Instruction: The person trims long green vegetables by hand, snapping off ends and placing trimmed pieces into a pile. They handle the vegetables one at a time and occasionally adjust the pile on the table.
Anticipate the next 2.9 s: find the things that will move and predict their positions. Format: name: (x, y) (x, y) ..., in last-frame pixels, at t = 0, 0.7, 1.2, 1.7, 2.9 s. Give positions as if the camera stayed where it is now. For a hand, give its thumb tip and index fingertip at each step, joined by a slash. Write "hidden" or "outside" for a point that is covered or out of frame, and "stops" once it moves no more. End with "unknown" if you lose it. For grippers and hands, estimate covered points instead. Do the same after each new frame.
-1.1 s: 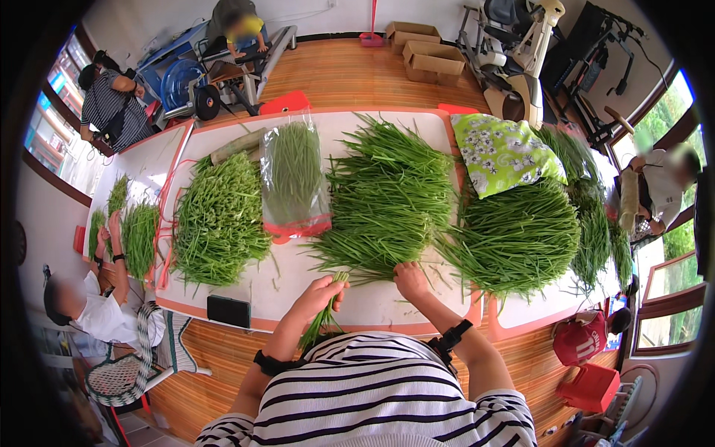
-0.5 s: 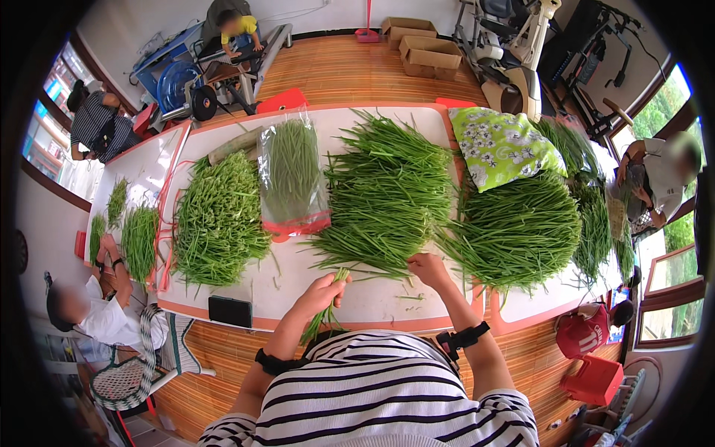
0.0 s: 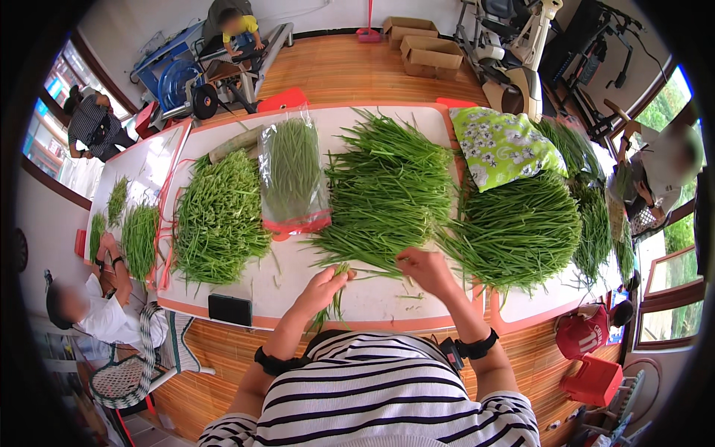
bunch of green stalks: (332, 299) (332, 324) (331, 321) (337, 303) (163, 225)
single green stalk: (378, 274) (346, 299) hidden hidden hidden
left hand: (345, 276)/(353, 275) (356, 301)/(362, 309) (346, 295)/(353, 300) (343, 277)/(354, 282) (194, 230)/(195, 221)
right hand: (398, 267)/(399, 261) (361, 296)/(359, 288) (419, 258)/(423, 254) (397, 278)/(400, 277) (361, 283)/(366, 280)

